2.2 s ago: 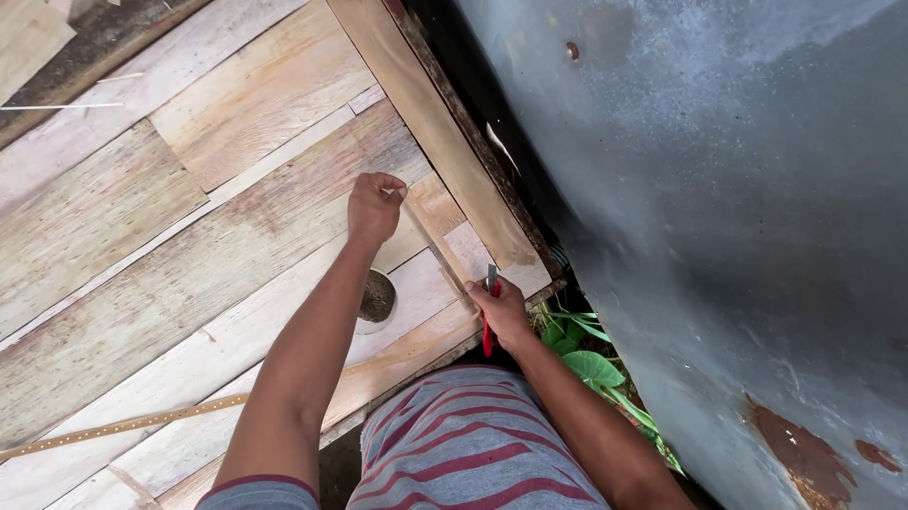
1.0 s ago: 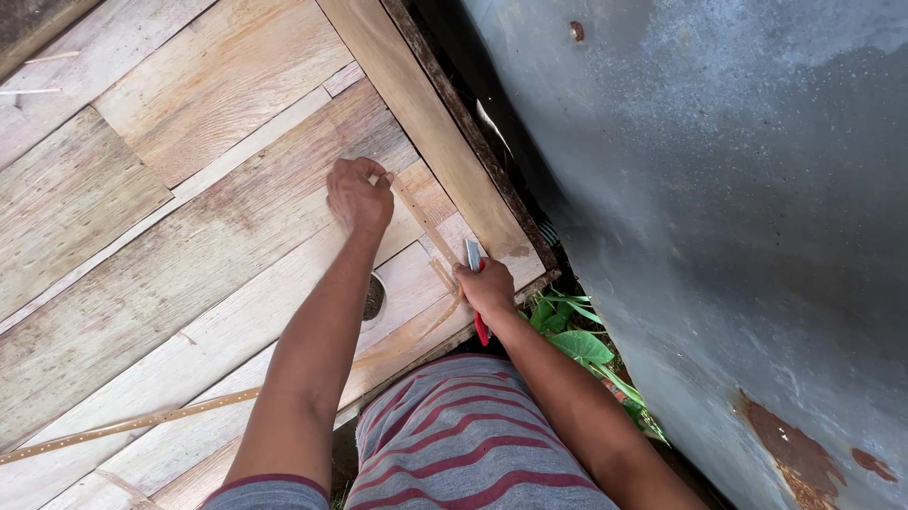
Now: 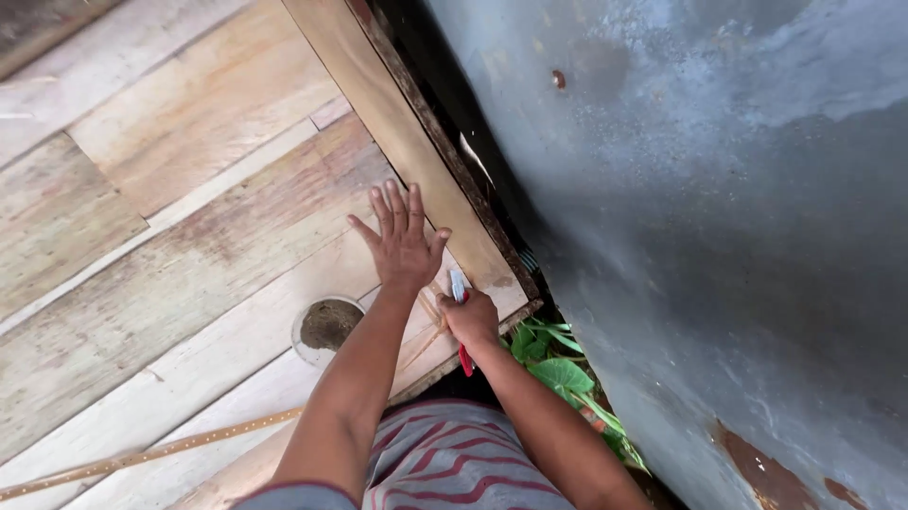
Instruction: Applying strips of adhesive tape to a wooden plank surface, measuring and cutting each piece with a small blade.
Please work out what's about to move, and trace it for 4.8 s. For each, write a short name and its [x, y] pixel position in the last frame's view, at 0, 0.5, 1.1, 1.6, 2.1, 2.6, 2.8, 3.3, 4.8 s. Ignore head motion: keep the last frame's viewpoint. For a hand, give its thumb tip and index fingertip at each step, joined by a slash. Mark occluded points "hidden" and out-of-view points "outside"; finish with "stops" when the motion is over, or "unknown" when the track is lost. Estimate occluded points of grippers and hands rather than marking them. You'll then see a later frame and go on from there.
red utility knife: [463, 323] [460, 321] [458, 326] [476, 335] [478, 273] [500, 286] [453, 277] [429, 269] [397, 383]
long perforated brown tape strip: [227, 431] [224, 426] [175, 466] [223, 446] [220, 443] [220, 441] [217, 445] [183, 466] [148, 502]
left hand: [448, 230]/[412, 185] [416, 183]/[380, 139] [425, 272]/[419, 269] [434, 300]/[435, 295] [429, 300]/[433, 299] [429, 299]/[432, 299] [429, 302]/[432, 302] [421, 325]/[421, 323] [361, 416]/[340, 362]
right hand: [438, 299]/[445, 311] [442, 298]/[449, 311] [434, 302]/[440, 311] [446, 307]/[458, 315] [437, 280]/[435, 274] [463, 286]/[465, 282] [436, 289]/[456, 280] [414, 281]/[436, 272] [364, 372]/[374, 372]

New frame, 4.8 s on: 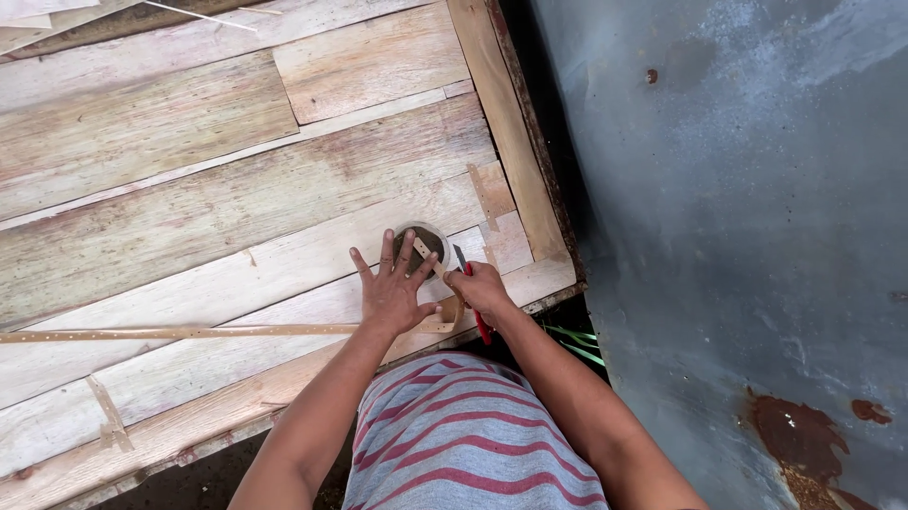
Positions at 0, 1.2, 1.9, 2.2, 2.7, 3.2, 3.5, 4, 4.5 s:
red utility knife: [472, 295] [519, 278] [523, 269] [524, 271] [521, 275] [534, 268] [544, 245] [552, 239] [502, 225]
long perforated brown tape strip: [248, 330] [289, 297] [308, 288] [305, 286] [307, 290] [303, 294] [295, 299] [294, 298] [280, 300]
left hand: [443, 307]/[435, 258] [499, 271]/[488, 218] [486, 292]/[496, 227] [486, 289]/[500, 223] [490, 284]/[506, 230] [490, 268]/[494, 256] [492, 269]/[494, 259] [489, 265]/[492, 261] [484, 269]/[485, 266]
right hand: [448, 277]/[453, 282] [504, 255]/[504, 259] [508, 251]/[509, 256] [509, 253]/[508, 259] [506, 256]/[506, 261] [510, 242]/[512, 253] [514, 241]/[511, 239] [524, 238]/[521, 235] [486, 227]/[502, 229]

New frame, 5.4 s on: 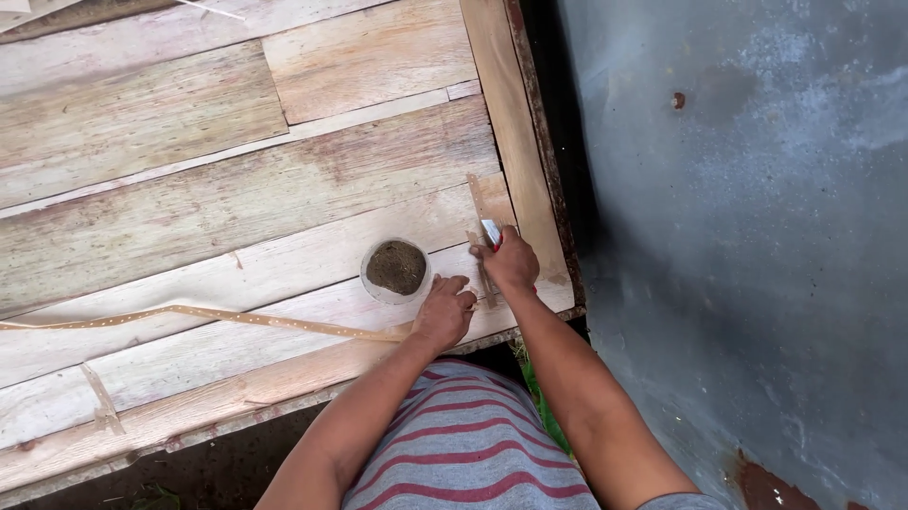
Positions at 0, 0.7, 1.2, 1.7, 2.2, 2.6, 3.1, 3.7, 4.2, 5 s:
red utility knife: [495, 239] [492, 235] [493, 245] [490, 326] [466, 336] [453, 330] [441, 337] [459, 305] [456, 316] [463, 304]
long perforated brown tape strip: [255, 319] [262, 317] [253, 321] [247, 324] [226, 345] [188, 362] [183, 369] [202, 396] [204, 379] [204, 349]
left hand: [471, 311]/[473, 305] [472, 311]/[475, 304] [467, 314]/[472, 308] [452, 310]/[454, 283] [436, 318]/[440, 287] [420, 331]/[407, 297] [414, 327]/[390, 293] [433, 318]/[430, 321] [382, 274]/[383, 270] [414, 304]/[409, 268]
right hand: [476, 247]/[497, 246] [473, 241]/[494, 240] [475, 257]/[495, 255] [483, 278]/[483, 293] [444, 300]/[450, 300] [438, 283]/[441, 291] [412, 306]/[419, 305] [437, 268]/[440, 260] [419, 298]/[421, 297] [434, 279]/[441, 288]

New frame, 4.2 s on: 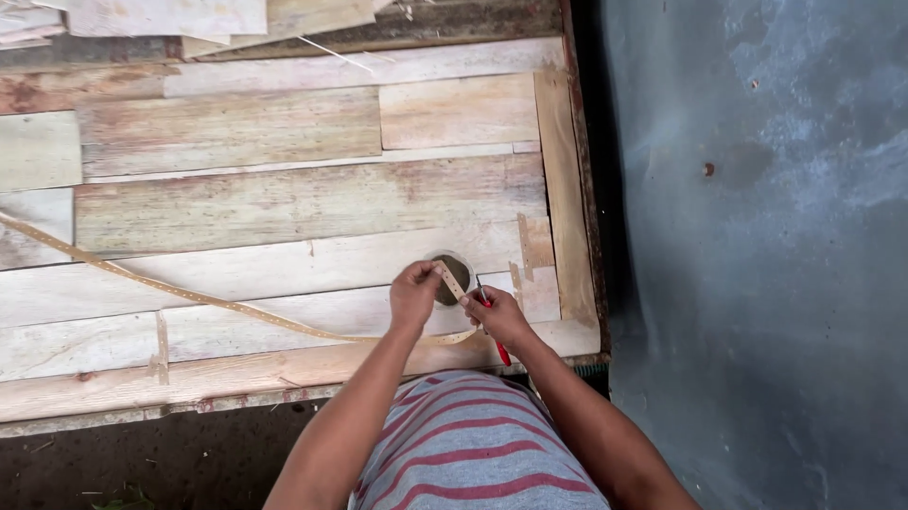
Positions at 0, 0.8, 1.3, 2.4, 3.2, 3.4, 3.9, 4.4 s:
red utility knife: [492, 322] [498, 318] [506, 316] [529, 193] [532, 197] [535, 200] [566, 166] [583, 168]
long perforated brown tape strip: [277, 320] [282, 296] [284, 293] [332, 202] stops
left hand: [438, 269]/[439, 267] [460, 300]/[461, 270] [468, 313]/[466, 274] [491, 150]/[501, 127] [523, 159]/[526, 137] [521, 175]/[527, 141] [512, 184]/[527, 153] [512, 185]/[527, 153]
right hand: [463, 299]/[465, 300] [476, 291]/[481, 301] [483, 293]/[488, 300] [522, 161]/[523, 164] [525, 164]/[525, 170] [525, 170]/[526, 178] [542, 152]/[545, 150] [551, 165]/[551, 156]

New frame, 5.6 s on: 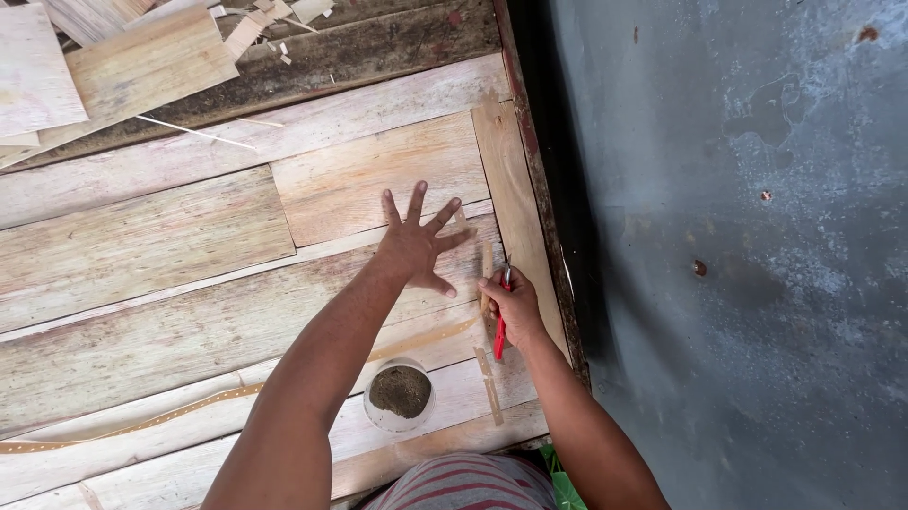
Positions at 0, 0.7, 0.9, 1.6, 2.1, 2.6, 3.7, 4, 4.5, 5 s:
red utility knife: [502, 312] [505, 313] [492, 322] [368, 486] outside outside [406, 501] [407, 500] [412, 480] [416, 488]
long perforated brown tape strip: [234, 392] [239, 400] [245, 411] [123, 505] outside outside outside outside outside outside
left hand: [454, 299]/[465, 234] [466, 222]/[461, 206] [477, 281]/[466, 266] [283, 380]/[294, 375] [219, 406]/[236, 396] [341, 415]/[326, 379] [365, 398]/[358, 388] [366, 394]/[363, 388] [348, 448]/[363, 419] [376, 486]/[397, 440]
right hand: [478, 282]/[493, 282] [481, 279]/[486, 281] [466, 296]/[472, 296] [322, 470]/[332, 464] outside [361, 467]/[366, 463] [378, 460]/[388, 462] [388, 455]/[394, 458] [396, 436]/[409, 440] [397, 448]/[412, 449]

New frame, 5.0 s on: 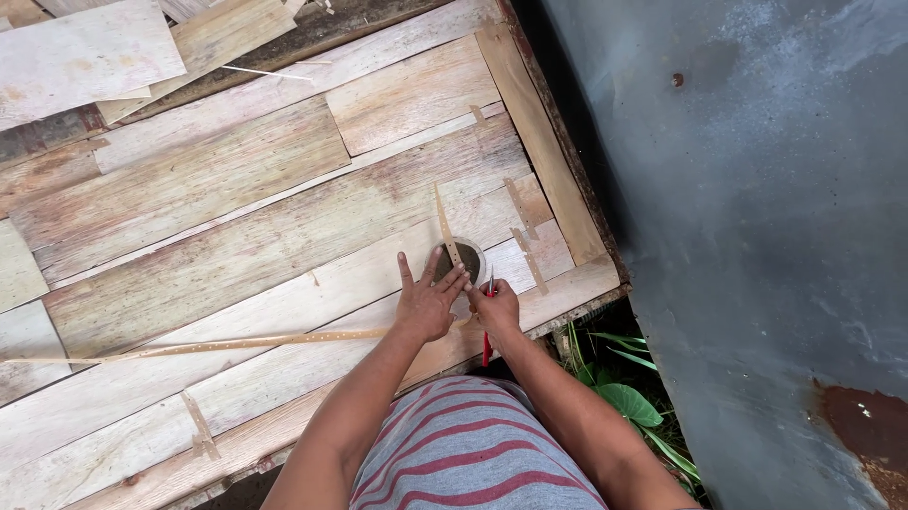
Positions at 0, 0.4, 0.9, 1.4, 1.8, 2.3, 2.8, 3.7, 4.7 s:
red utility knife: [488, 323] [490, 327] [482, 326] [421, 314] [488, 290] [510, 301] [437, 263] [389, 206] [389, 217]
long perforated brown tape strip: [284, 339] [290, 341] [295, 342] [247, 347] [274, 332] [281, 327] [239, 320] [277, 271] [282, 270]
clear plastic cup with dark sponge: [458, 264] [458, 264] [444, 262] [361, 280] stops
left hand: [454, 317]/[465, 276] [463, 321]/[468, 274] [445, 301]/[453, 272] [371, 311]/[369, 285] [371, 309]/[367, 282] [421, 283]/[416, 274] [318, 155]/[329, 156] [319, 85]/[315, 74] [312, 84]/[309, 79]
right hand: [466, 287]/[478, 292] [468, 290]/[473, 301] [456, 287]/[460, 297] [383, 297]/[392, 305] [471, 299]/[479, 304] [493, 269]/[500, 271] [411, 238]/[421, 241] [368, 183]/[374, 188] [363, 192]/[369, 201]

